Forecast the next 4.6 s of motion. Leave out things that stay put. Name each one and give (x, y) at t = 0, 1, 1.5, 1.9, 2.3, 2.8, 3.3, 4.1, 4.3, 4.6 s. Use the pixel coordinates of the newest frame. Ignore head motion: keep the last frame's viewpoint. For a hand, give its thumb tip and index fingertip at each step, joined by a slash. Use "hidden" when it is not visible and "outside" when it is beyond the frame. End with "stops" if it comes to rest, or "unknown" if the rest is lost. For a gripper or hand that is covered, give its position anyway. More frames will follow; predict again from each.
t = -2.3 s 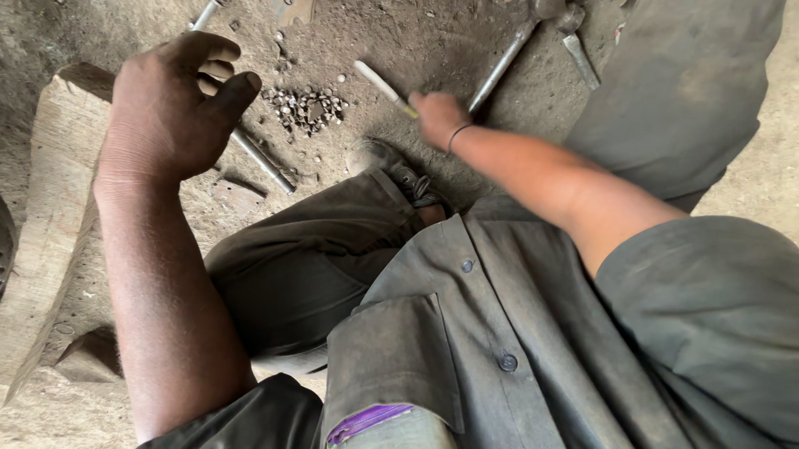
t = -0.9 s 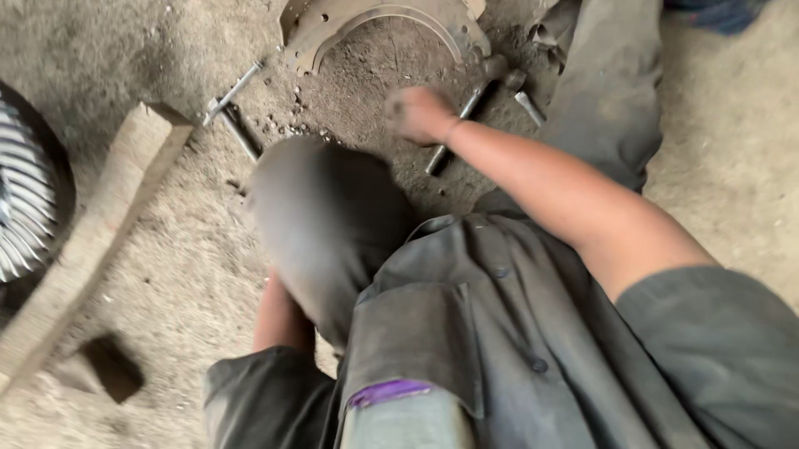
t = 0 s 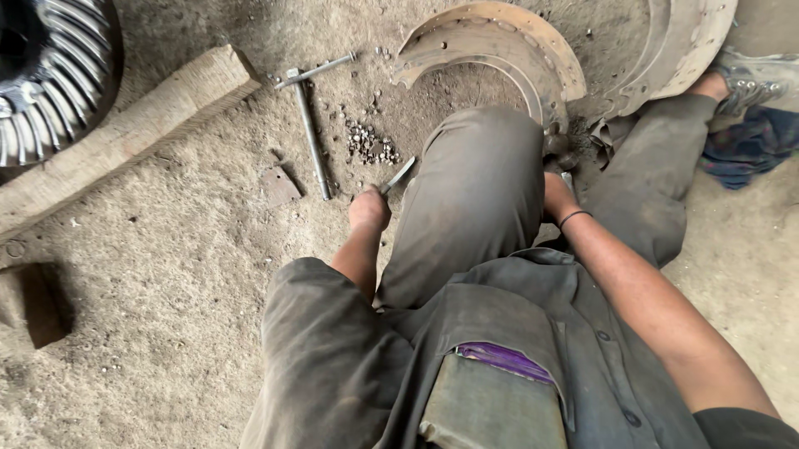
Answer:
knife-like blade with yellow handle: (397, 177) (361, 161) (405, 159) (358, 145) (398, 124) (358, 126) (352, 124) (372, 204) (357, 177) (361, 192)
pile of small metal rivets: (368, 142) (367, 141) (359, 139) (349, 134) (350, 136) (347, 134) (345, 132) stops
left hand: (382, 196)/(374, 196) (360, 187)/(353, 189) (393, 180)/(387, 182) (367, 171)/(356, 175) (404, 151)/(389, 151) (383, 148)/(370, 151) (379, 148)/(373, 148) (355, 220)/(352, 216) (349, 203)/(340, 202) (364, 209)/(352, 211)

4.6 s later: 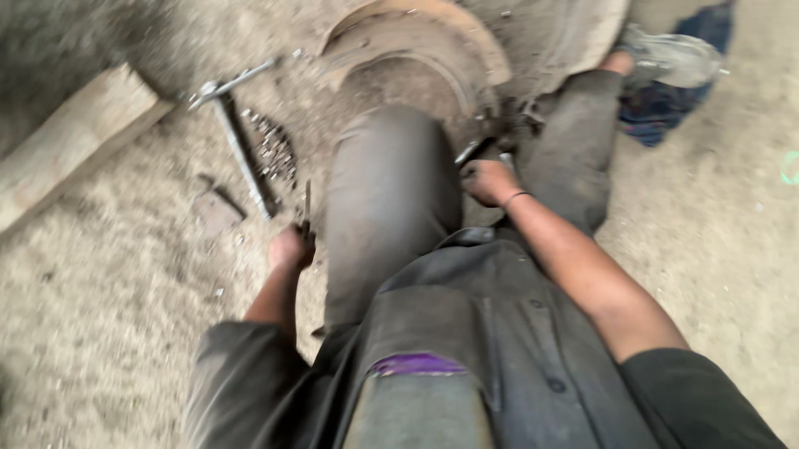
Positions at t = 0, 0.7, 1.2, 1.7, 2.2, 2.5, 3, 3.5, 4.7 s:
knife-like blade with yellow handle: (307, 212) (448, 137) (671, 18) outside outside outside outside stops
blue plaid rag: (668, 94) (668, 94) (668, 94) (668, 94) (669, 139) (620, 174) (580, 171) (740, 142) (508, 165)
left hand: (312, 229)/(302, 233) (239, 144)/(237, 136) (661, 65)/(664, 60) (647, 136)/(631, 107) outside outside outside (692, 86)/(664, 74) (457, 92)/(433, 83)
right hand: (465, 183)/(464, 172) (483, 165)/(488, 155) (652, 202)/(644, 192) (716, 188)/(698, 184) (656, 172)/(649, 171) (642, 215)/(634, 215) (545, 226)/(567, 218) (788, 171)/(781, 171) (559, 116)/(547, 111)

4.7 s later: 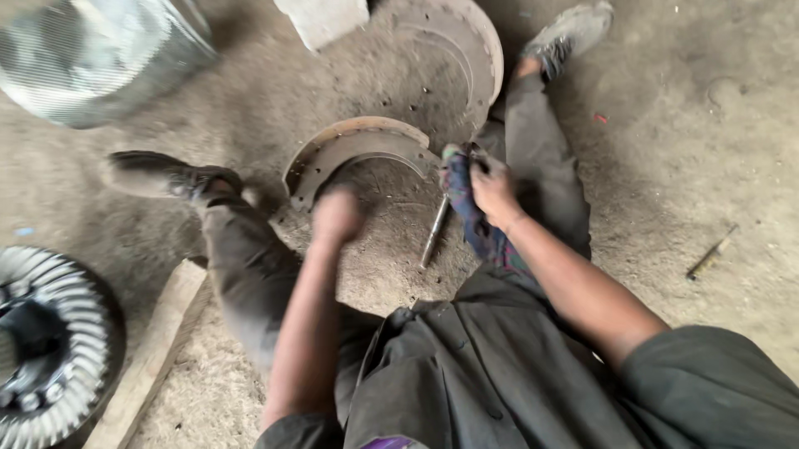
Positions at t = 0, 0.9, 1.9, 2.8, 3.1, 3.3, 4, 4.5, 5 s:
blue plaid rag: (472, 210) (479, 153) (442, 207) (461, 210) (429, 259) (477, 270) (479, 296) (446, 187) (491, 180)
curved rusty brake shoe: (350, 140) (390, 164) (426, 181) (434, 193) (439, 190) (436, 193) (436, 191) (435, 186) (437, 184)
left hand: (372, 203)/(357, 205) (355, 235)/(348, 243) (424, 272)/(408, 283) (413, 284)/(411, 269) (410, 279)/(411, 265) (405, 273)/(406, 257) (407, 263)/(402, 247) (411, 246)/(403, 236) (418, 239)/(398, 232)
right hand: (467, 160)/(457, 160) (493, 126)/(496, 129) (451, 202)/(457, 199) (458, 186)/(456, 190) (433, 284)/(431, 273) (472, 264)/(472, 264) (477, 289)/(472, 280) (456, 160)/(463, 154) (494, 180)/(487, 182)

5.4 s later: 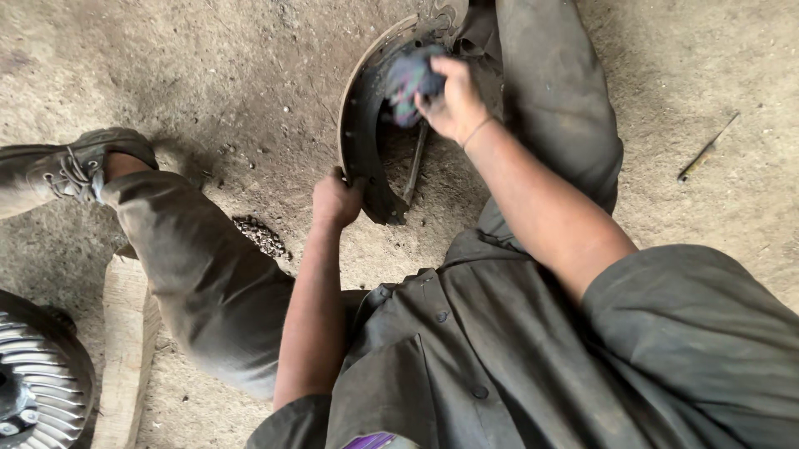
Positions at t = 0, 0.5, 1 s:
blue plaid rag: (415, 85) (379, 191) (363, 45)
curved rusty brake shoe: (362, 102) (348, 108) (349, 126)
left hand: (361, 180)/(347, 176) (300, 166)/(334, 171) (279, 160)/(309, 164)
right hand: (429, 60)/(416, 61) (371, 212)/(372, 199) (341, 79)/(338, 78)

